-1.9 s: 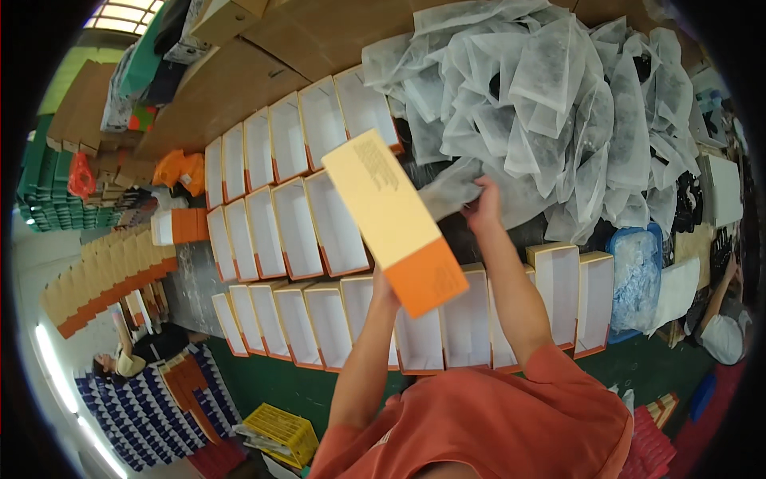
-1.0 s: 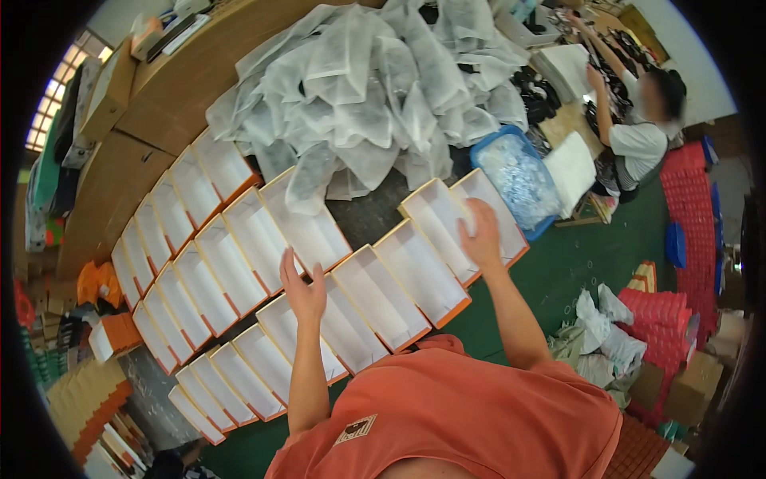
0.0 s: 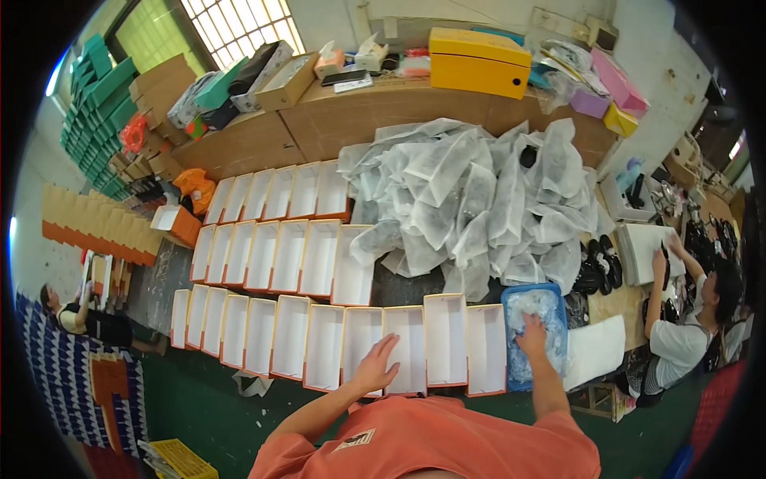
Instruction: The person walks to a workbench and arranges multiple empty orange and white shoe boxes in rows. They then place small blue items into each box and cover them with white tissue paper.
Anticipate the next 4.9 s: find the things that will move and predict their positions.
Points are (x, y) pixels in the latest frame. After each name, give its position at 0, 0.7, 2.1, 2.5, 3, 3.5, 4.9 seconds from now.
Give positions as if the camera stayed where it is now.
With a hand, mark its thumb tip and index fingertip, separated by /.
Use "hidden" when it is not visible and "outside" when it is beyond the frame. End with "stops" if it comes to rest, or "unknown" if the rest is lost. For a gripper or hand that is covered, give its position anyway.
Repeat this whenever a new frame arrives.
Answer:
handful of small blue packets: (529, 316) (553, 328) (385, 348) (375, 357) (337, 366) (312, 361) (287, 357)
left hand: (398, 364)/(397, 336) (454, 358)/(451, 332) (396, 351)/(391, 346) (385, 355)/(382, 357) (350, 363)/(349, 360) (321, 358)/(321, 359) (294, 355)/(293, 359)
right hand: (518, 336)/(524, 315) (549, 329)/(557, 322) (488, 335)/(481, 332) (500, 338)/(500, 335) (496, 344)/(499, 332) (473, 345)/(471, 337) (325, 253)/(331, 248)

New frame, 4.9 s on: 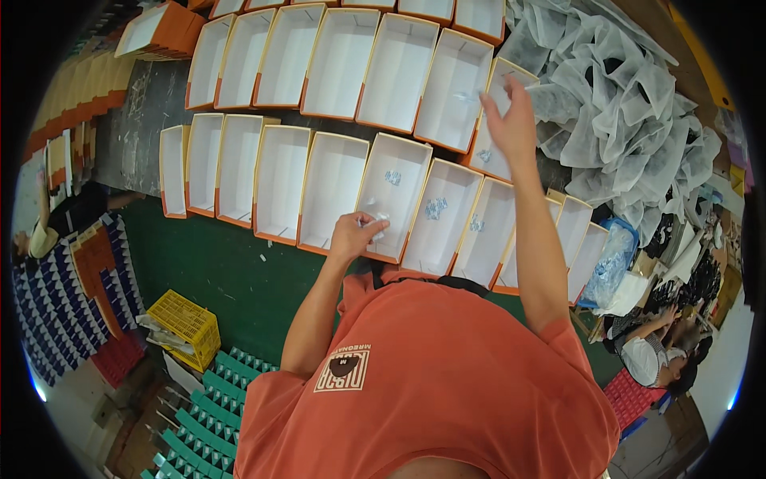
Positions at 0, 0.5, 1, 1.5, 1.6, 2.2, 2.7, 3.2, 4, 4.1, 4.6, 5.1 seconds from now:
handful of small blue packets: (367, 223) (324, 210) (284, 198) (241, 179) (241, 190) (208, 185) (178, 183) (172, 177) (180, 110) (202, 87) hidden hidden
left hand: (382, 222)/(374, 225) (345, 214)/(338, 214) (280, 197)/(281, 187) (238, 181)/(242, 175) (236, 182)/(239, 177) (203, 173)/(205, 171) (173, 178)/(176, 176) (171, 173)/(169, 166) (173, 102)/(171, 102) (179, 80)/(177, 85) (413, 193)/(424, 178) (486, 260)/(500, 250)
right hand: (486, 96)/(490, 90) (429, 225)/(431, 221) (388, 199)/(386, 181) (400, 216)/(396, 202) (403, 214)/(399, 198) (414, 205)/(409, 187) (423, 196)/(419, 180) (427, 194)/(424, 177) (433, 198)/(429, 180) (444, 201)/(441, 183) (599, 263)/(604, 259) (580, 249)/(597, 239)

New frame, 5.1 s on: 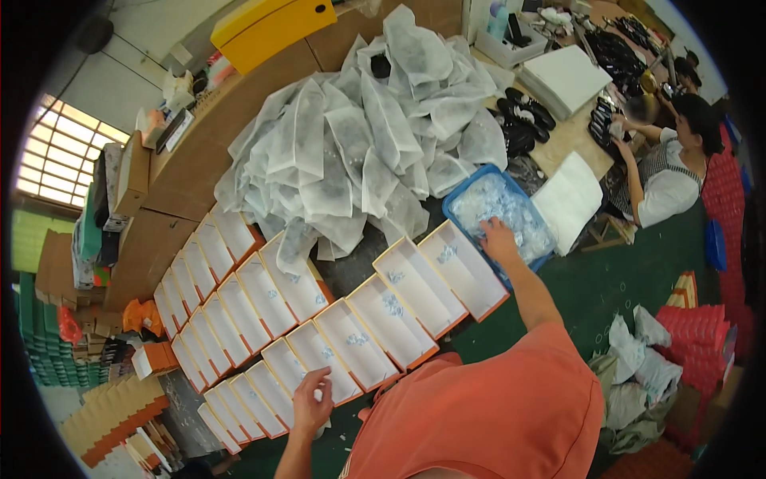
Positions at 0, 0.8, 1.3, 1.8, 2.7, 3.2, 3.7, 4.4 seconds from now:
handful of small blue packets: (490, 225) (525, 223) (250, 363) (208, 349) (208, 376) (199, 365) (175, 312) (169, 315)
left hand: (328, 381)/(328, 369) (363, 344)/(354, 326) (250, 355)/(255, 342) (210, 347)/(213, 346) (206, 370)/(205, 366) (198, 367)/(198, 358) (174, 307)/(178, 308) (170, 316)/(173, 316)
right hand: (480, 245)/(481, 220) (528, 210)/(528, 204) (241, 346)/(240, 343) (220, 319)/(225, 320) (223, 336)/(223, 334) (188, 309)/(187, 302) (272, 337)/(275, 335) (295, 344)/(297, 339)

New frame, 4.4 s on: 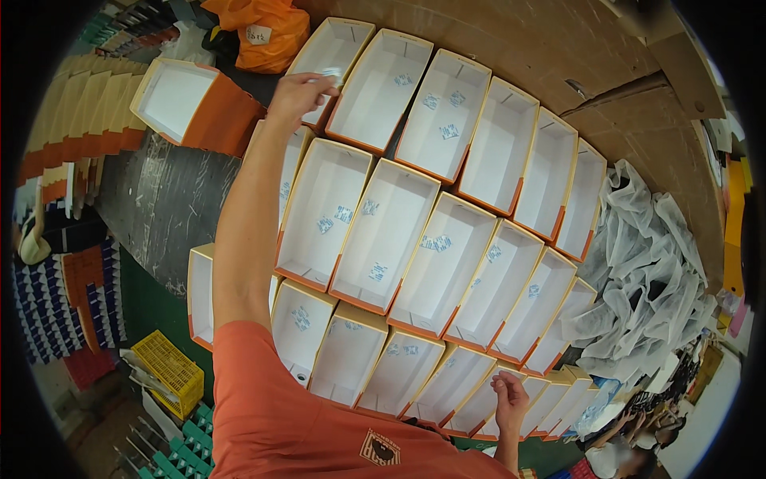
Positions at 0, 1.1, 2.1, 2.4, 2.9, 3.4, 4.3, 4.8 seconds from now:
handful of small blue packets: hidden hidden hidden (592, 389) (592, 406) (554, 409) (570, 393) (563, 410)
left hand: (328, 80)/(329, 85) (439, 122)/(437, 119) (421, 405)/(411, 391) (550, 419)/(551, 399) (573, 429)/(586, 409) (555, 403)/(558, 387) (537, 204)/(532, 199) (575, 427)/(592, 416)
right hand: (501, 381)/(501, 374) (500, 396)/(501, 389) (579, 391)/(591, 384) (583, 391)/(591, 387) (597, 404)/(594, 396) (572, 404)/(572, 399) (570, 383)/(566, 379) (576, 403)/(573, 400)

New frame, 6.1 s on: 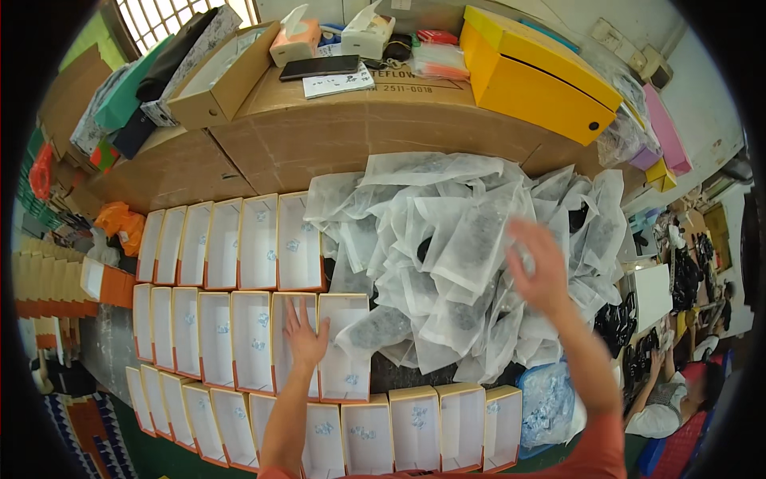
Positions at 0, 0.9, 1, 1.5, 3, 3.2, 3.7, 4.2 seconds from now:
red cigarette pack: (438, 37) (438, 37) (443, 35) hidden (441, 472) (435, 464) (407, 430) (435, 34)
green lighter: hidden (435, 17) (443, 20) hidden outside outside (453, 437) (500, 427)
white cigarette: hidden hidden hidden hidden hidden hidden (434, 436) (464, 432)
left hand: (324, 322)/(298, 301) (327, 332)/(306, 312) (331, 332)/(311, 312) (330, 332)/(313, 315) outside/(437, 463) outside/(437, 473) (419, 442)/(413, 412) (414, 217)/(406, 199)
right hand: (508, 247)/(506, 227) (444, 23)/(448, 17) (455, 25)/(453, 16) (440, 31)/(454, 25) outside outside (444, 436)/(452, 427) (477, 423)/(477, 421)

